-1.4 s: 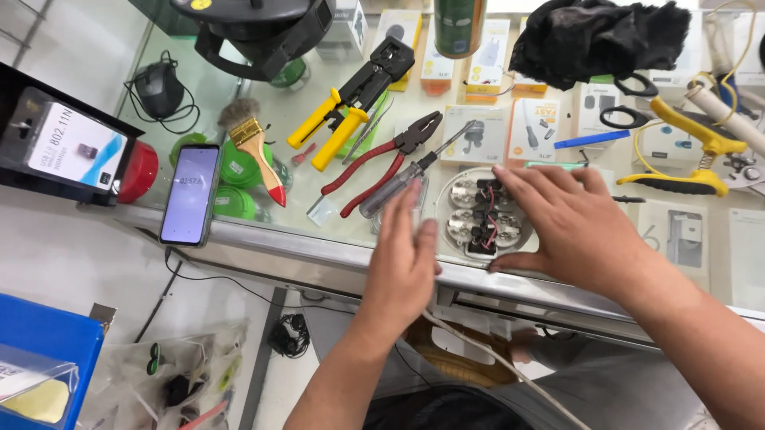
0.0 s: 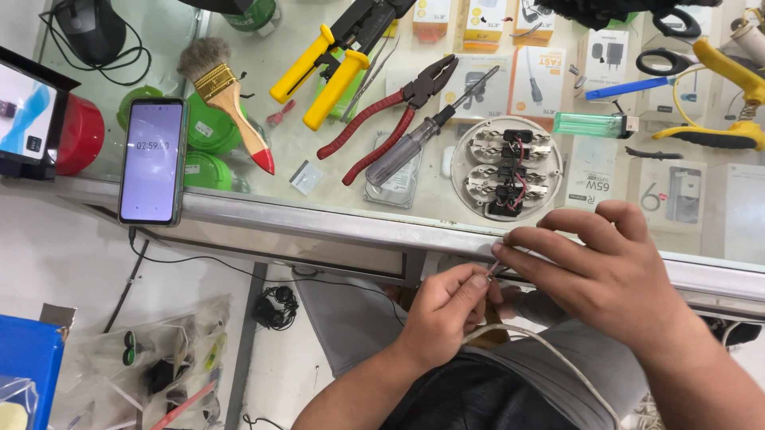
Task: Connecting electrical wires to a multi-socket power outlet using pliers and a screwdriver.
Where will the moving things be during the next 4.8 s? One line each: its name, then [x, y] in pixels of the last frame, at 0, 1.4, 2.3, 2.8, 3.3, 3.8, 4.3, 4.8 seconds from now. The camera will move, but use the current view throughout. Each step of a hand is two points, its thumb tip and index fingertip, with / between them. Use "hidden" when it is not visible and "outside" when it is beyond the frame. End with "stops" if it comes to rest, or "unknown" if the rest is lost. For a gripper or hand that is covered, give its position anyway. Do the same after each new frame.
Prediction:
round white multi-socket outlet: [507, 170] [507, 170] [507, 170] [490, 165] [480, 163] [485, 161] stops
white power cable: [526, 333] [512, 330] [498, 289] [518, 322] [526, 329] stops
left hand: [485, 275]/[496, 302] [484, 262]/[478, 236] [480, 221]/[484, 192] [470, 228]/[481, 200] [466, 218]/[482, 194] [463, 217]/[473, 201] [466, 218]/[472, 199] [475, 205]/[477, 192]
right hand: [529, 256]/[499, 247] [516, 250]/[545, 219] [508, 264]/[505, 239] [511, 216]/[505, 193] [497, 203]/[507, 198] [489, 192]/[485, 191] [491, 187]/[483, 187] [485, 198]/[486, 182]

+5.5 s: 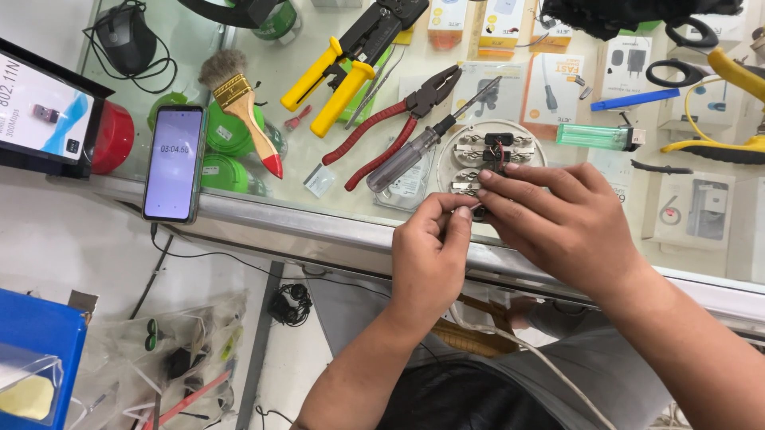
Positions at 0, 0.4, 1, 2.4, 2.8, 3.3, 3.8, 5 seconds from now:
white power cable: [512, 338] [509, 339] [503, 344] [503, 331] [496, 325] stops
left hand: [464, 210]/[476, 208] [462, 207]/[476, 206] [460, 205]/[471, 207] [466, 207]/[478, 192] [468, 204]/[475, 193] [470, 200]/[470, 195] [465, 205]/[468, 218] [458, 241]/[465, 231]
right hand: [486, 211]/[481, 195] [477, 204]/[480, 195] [476, 206]/[483, 202] [524, 207]/[484, 195] [491, 210]/[486, 195] [490, 208]/[486, 191] [483, 203]/[492, 192] [475, 193]/[477, 199]

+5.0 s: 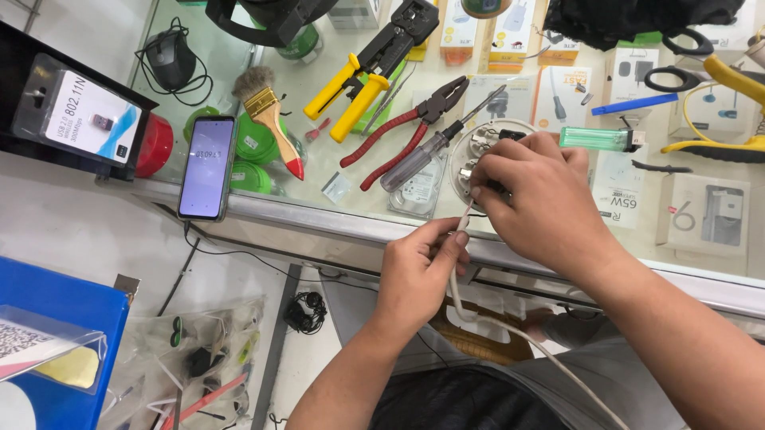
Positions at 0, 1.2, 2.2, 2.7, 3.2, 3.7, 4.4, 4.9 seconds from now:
round white multi-socket outlet: [495, 161] [492, 174] [484, 183] [564, 166] [620, 150] [626, 176] [688, 184] [685, 174]
white power cable: [496, 321] [512, 303] [512, 303] [557, 328] [583, 338] [568, 331] [599, 346] [596, 340]
red-handled pliers: [408, 128] [408, 128] [412, 123] [417, 117] [512, 316] [443, 183] [376, 120] [362, 174]
clear-handled screwdriver: [439, 141] [439, 141] [439, 141] [439, 141] [439, 141] [480, 207] [423, 135] [444, 143]
left hand: [463, 234]/[470, 226] [460, 232]/[464, 219] [367, 171]/[380, 113] [367, 166]/[408, 114] [465, 383]/[469, 356] [454, 232]/[436, 216] [391, 168]/[377, 161] [378, 228]/[393, 191]
right hand: [478, 190]/[480, 196] [516, 241]/[526, 218] [469, 175]/[504, 124] [546, 185]/[579, 116] [592, 178]/[655, 98] [606, 195]/[660, 136] [653, 212]/[724, 134] [646, 182]/[719, 125]

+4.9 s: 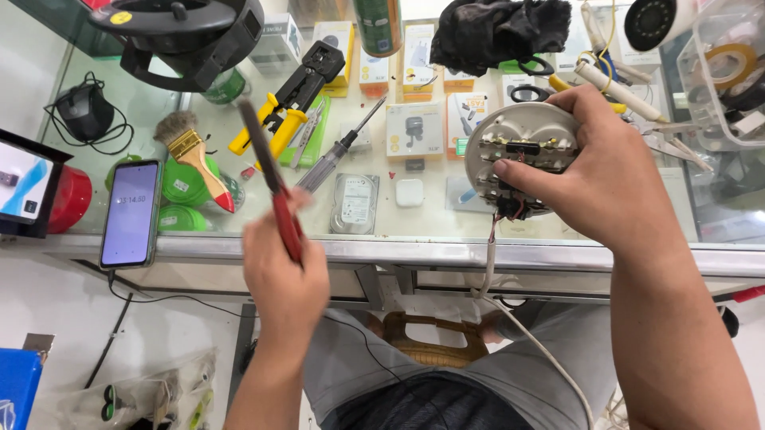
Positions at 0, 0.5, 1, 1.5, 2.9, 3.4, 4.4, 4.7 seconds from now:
round white multi-socket outlet: [524, 159] [586, 181] [564, 199] [574, 173] [546, 195] [556, 210] [561, 207] [577, 174]
white power cable: [504, 312] [511, 323] [523, 331] [501, 314] [521, 331] [522, 328] [525, 331] [529, 331]
red-handled pliers: [275, 191] [462, 329] [479, 317] [447, 309] [470, 319] [472, 318] [474, 324] [470, 329]
left hand: [300, 241]/[307, 205] [429, 385]/[472, 361] [441, 373]/[473, 361] [418, 368]/[453, 347] [431, 377]/[464, 353] [431, 373]/[460, 353] [432, 370]/[472, 348] [421, 382]/[470, 361]
right hand: [503, 170]/[543, 121] [582, 222]/[662, 137] [542, 242]/[629, 163] [562, 212]/[630, 137] [535, 236]/[602, 161] [547, 253]/[616, 178] [551, 253]/[625, 176] [559, 181]/[610, 128]

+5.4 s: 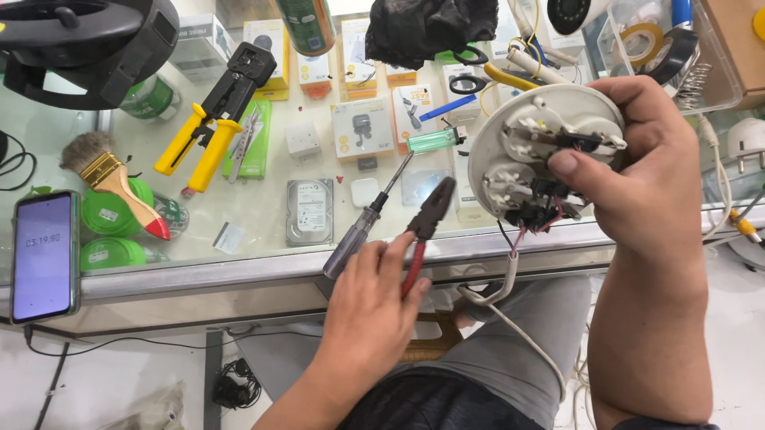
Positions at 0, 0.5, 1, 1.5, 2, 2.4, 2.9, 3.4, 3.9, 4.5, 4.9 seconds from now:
round white multi-socket outlet: [547, 154] [554, 151] [552, 154] [568, 177] [574, 179] [577, 182] [558, 195] [553, 203] [512, 201] [504, 201] [504, 201]
white power cable: [502, 317] [516, 311] [506, 307] [513, 314] [517, 319] [520, 319] [516, 320] [540, 322] [530, 332] [494, 327] [517, 334]
red-handled pliers: [418, 236] [425, 207] stops
left hand: [425, 281]/[408, 237] [438, 247]/[440, 200] [463, 246]/[459, 221] [497, 248]/[503, 250] [499, 259]/[498, 246] [493, 275]/[502, 247] [499, 260]/[479, 265] [487, 261]/[490, 264] [461, 263]/[465, 263] [460, 273]/[477, 262] [486, 285]/[498, 278]
right hand: [555, 154]/[587, 100] [546, 145]/[584, 107] [544, 155]/[599, 111] [557, 186]/[631, 136] [569, 183]/[639, 138] [571, 191]/[642, 141] [554, 201]/[614, 158] [552, 205]/[598, 169] [510, 180]/[530, 163] [565, 178]/[564, 163] [526, 279]/[520, 262]

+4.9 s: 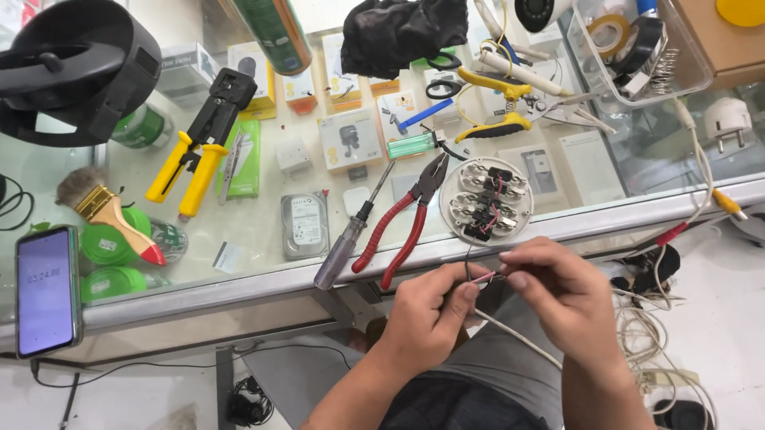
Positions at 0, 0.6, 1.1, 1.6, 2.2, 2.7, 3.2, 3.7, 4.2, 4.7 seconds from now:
white power cable: [508, 331] [506, 322] [504, 323] [488, 324] [505, 325] [508, 322] [514, 323] [519, 327] [523, 327] [516, 309]
left hand: [472, 285]/[486, 277] [459, 276]/[469, 283] [459, 274]/[470, 285] [444, 283]/[459, 293] [444, 266]/[459, 274] [457, 253]/[473, 271] [464, 248]/[484, 267] [478, 253]/[497, 262] [480, 246]/[497, 254] [460, 275]/[466, 248]
right hand: [514, 276]/[507, 259] [501, 275]/[488, 269] [501, 267]/[491, 263] [470, 290]/[477, 311] [531, 235]/[526, 233] [514, 223]/[515, 201] [494, 229]/[492, 212] [493, 230]/[494, 211] [522, 222]/[497, 208] [528, 227]/[506, 203]

